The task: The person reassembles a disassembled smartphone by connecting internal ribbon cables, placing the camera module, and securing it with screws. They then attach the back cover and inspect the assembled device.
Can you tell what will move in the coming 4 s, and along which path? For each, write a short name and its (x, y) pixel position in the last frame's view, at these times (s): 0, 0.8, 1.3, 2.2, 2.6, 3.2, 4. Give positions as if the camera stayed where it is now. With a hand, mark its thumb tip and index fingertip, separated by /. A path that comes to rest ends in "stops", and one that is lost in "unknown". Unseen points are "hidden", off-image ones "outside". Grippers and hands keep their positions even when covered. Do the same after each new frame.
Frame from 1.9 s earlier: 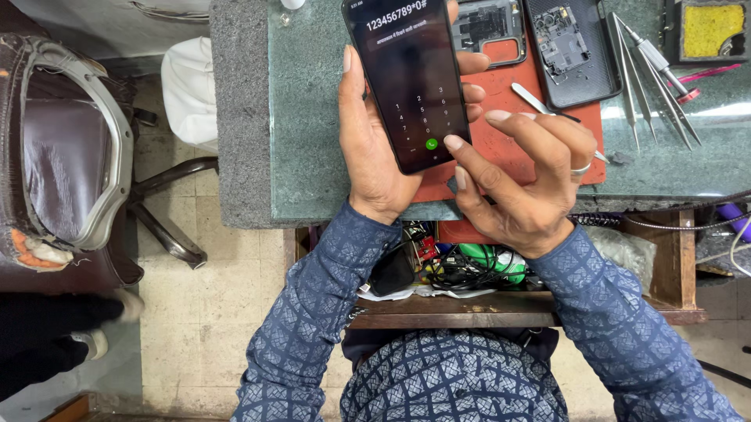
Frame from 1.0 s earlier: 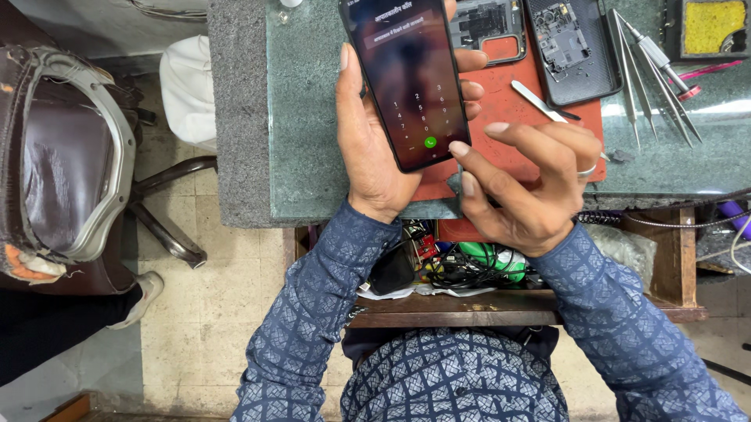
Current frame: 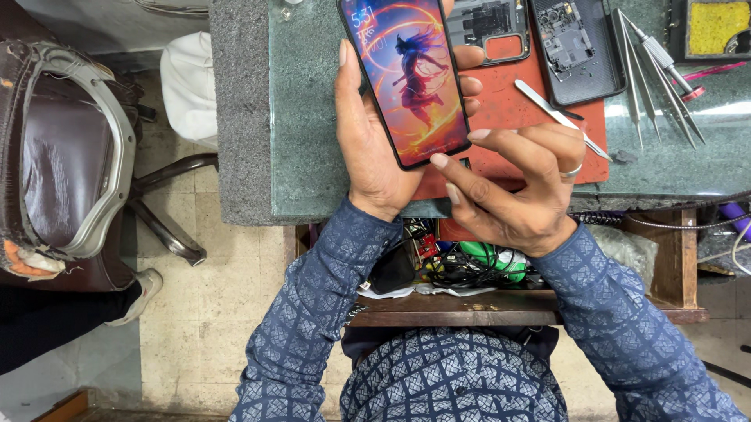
smartphone with exposed battery and board: (405, 73) (447, 80) (487, 104) (484, 103) (474, 97) (489, 109) (480, 100)
left hand: (337, 50)/(437, 34) (382, 58)/(478, 58) (430, 71)/(518, 96) (423, 70)/(509, 97) (409, 66)/(502, 82) (436, 76)/(507, 81) (419, 68)/(508, 80)
right hand: (452, 177)/(439, 160) (469, 160)/(483, 111) (508, 142)/(551, 72) (508, 178)/(521, 112) (504, 165)/(523, 100) (506, 148)/(540, 73) (493, 166)/(494, 118)

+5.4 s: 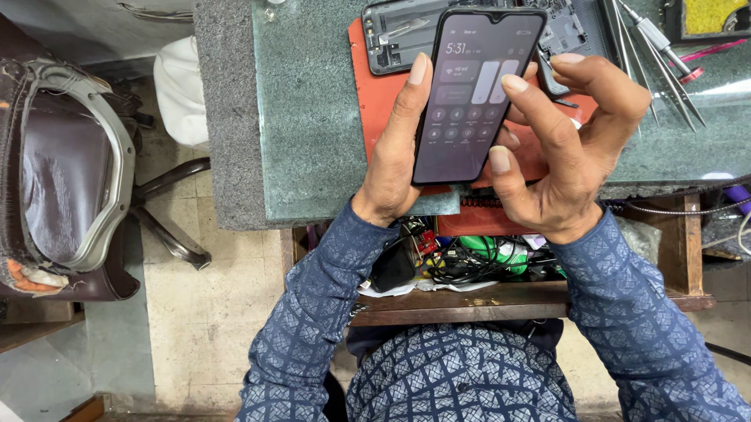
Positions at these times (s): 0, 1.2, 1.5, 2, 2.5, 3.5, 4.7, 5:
smartphone with exposed battery and board: (474, 98) (437, 81) (438, 80) (439, 74) (473, 34) (457, 103) (446, 106) (447, 102)
phone back cover with camera cutout: (422, 33) (422, 33) (422, 33) (422, 33) (422, 33) (422, 33) (422, 33) outside
left hand: (411, 67)/(499, 89) (368, 50)/(479, 47) (368, 51)/(478, 48) (376, 54)/(475, 44) (460, 93)/(475, 41) (493, 144)/(472, 51) (440, 91)/(443, 59) (439, 87)/(441, 57)
right hand: (492, 143)/(513, 85) (513, 135)/(542, 96) (504, 132)/(527, 106) (522, 118)/(531, 106) (673, 45)/(664, 35) (621, 34)/(627, 16) (483, 146)/(503, 85) (534, 86)/(511, 47)

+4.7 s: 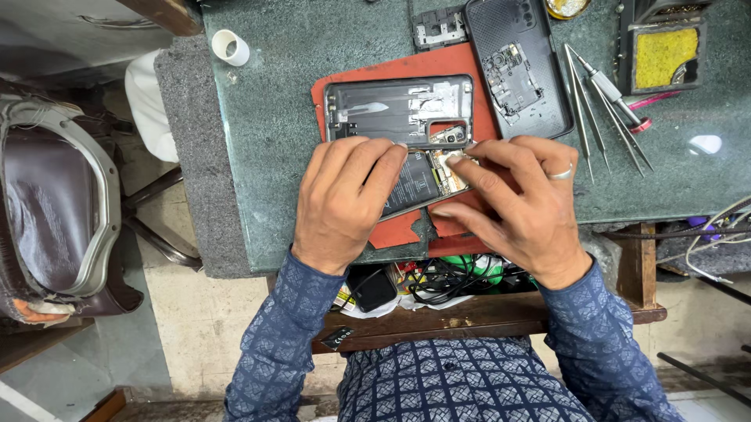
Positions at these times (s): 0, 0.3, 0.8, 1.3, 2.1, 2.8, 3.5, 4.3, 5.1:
smartphone with exposed battery and board: (405, 183) (405, 182) (409, 175) (419, 176) (422, 175) (427, 186) (439, 188) (439, 205) (431, 197)
phone back cover with camera cutout: (398, 111) (394, 112) (378, 105) stops
steel tweezers: (586, 111) (586, 111) (586, 111) (586, 111) (586, 111) (599, 116) (604, 185) (589, 185) (551, 241)
left hand: (397, 172)/(398, 146) (397, 165)/(395, 143) (399, 158)/(398, 138) (434, 204)/(434, 162) (429, 213)/(407, 156) (440, 200)/(413, 166) (444, 200)/(416, 156) (445, 218)/(415, 173) (433, 210)/(393, 178)
right hand: (443, 211)/(456, 162) (486, 159)/(461, 129) (474, 120)/(451, 98) (573, 153)/(578, 139) (661, 183)/(655, 168) (614, 157)/(625, 149) (551, 191)/(583, 180) (544, 194)/(571, 180) (508, 223)/(509, 204)

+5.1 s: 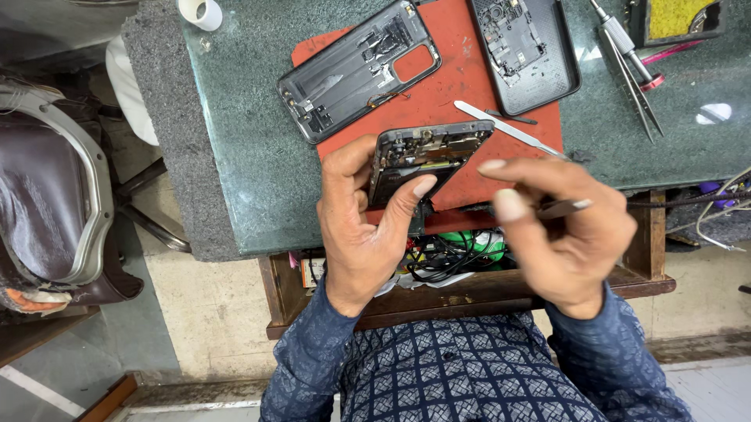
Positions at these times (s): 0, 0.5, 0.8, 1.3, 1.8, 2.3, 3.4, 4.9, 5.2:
smartphone with exposed battery and board: (422, 166) (416, 164) (414, 157) (414, 161) (411, 149) (417, 150) (416, 156) (422, 153) (419, 159)
steel tweezers: (554, 211) (508, 198) (499, 195) (493, 200) (578, 176) (745, 189) (714, 179) (589, 178) (577, 172)
left hand: (425, 181)/(380, 147) (412, 172)/(397, 151) (411, 156)/(398, 147) (404, 157)/(398, 135) (400, 145)/(400, 127) (406, 151)/(406, 128) (406, 155)/(401, 133) (406, 142)/(402, 137) (398, 146)/(402, 128)
right hand: (507, 192)/(507, 170) (449, 180)/(463, 157) (444, 174)/(459, 156) (444, 175)/(455, 158) (530, 166)/(522, 152) (723, 177)/(708, 174) (651, 160)/(670, 172) (504, 163)/(546, 175) (499, 164)/(535, 172)

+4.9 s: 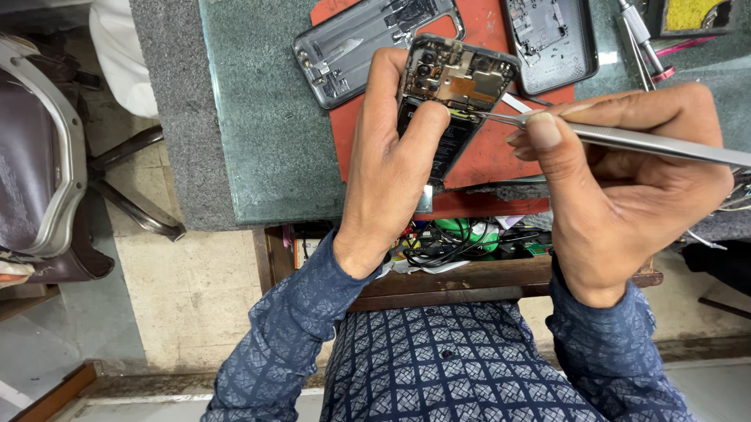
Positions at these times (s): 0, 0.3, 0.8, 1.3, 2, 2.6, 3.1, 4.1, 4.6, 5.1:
steel tweezers: (628, 138) (616, 130) (614, 157) (615, 152) (610, 141) (601, 172) (601, 179) (564, 209) (625, 206) (651, 192)
left hand: (437, 100)/(433, 96) (429, 103)/(434, 85) (429, 109)/(431, 104) (427, 104)/(429, 92) (431, 94)/(427, 89) (431, 94)/(425, 92) (430, 94)/(426, 83) (459, 103)/(434, 93) (458, 115)/(430, 93) (455, 128)/(438, 91)
right hand: (545, 117)/(586, 133) (547, 113)/(578, 127) (533, 133)/(595, 136) (539, 132)/(590, 128) (535, 122)/(585, 118) (509, 135)/(576, 137) (501, 138)/(563, 136) (480, 168)/(523, 160) (545, 174)/(596, 167) (581, 158)/(618, 149)

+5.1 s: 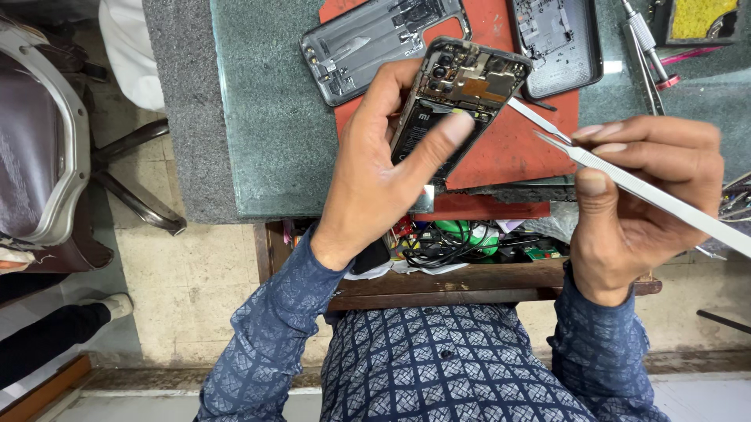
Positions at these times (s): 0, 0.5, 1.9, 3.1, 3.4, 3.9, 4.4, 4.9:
smartphone with exposed battery and board: (453, 113) (456, 113) (465, 113) (441, 142) (441, 142) (441, 142) (412, 118) (411, 121)
phone back cover with camera cutout: (385, 41) (385, 41) (385, 41) (385, 41) (388, 28) (390, 24) (391, 30) (390, 37)
steel tweezers: (651, 196) (661, 148) (581, 87) (631, 66) stops
left hand: (458, 127)/(443, 90) (452, 118)/(442, 82) (470, 126)/(451, 72) (440, 110)/(458, 68) (417, 82)/(422, 47) (414, 83)/(413, 66) (413, 99)/(414, 75) (402, 117)/(413, 84)
right hand: (583, 160)/(620, 153) (616, 130)/(604, 129) (502, 107)/(515, 104) (636, 113)/(657, 57) (504, 168)/(543, 103) (453, 181)/(505, 59) (424, 162)/(473, 61) (424, 170)/(441, 98)

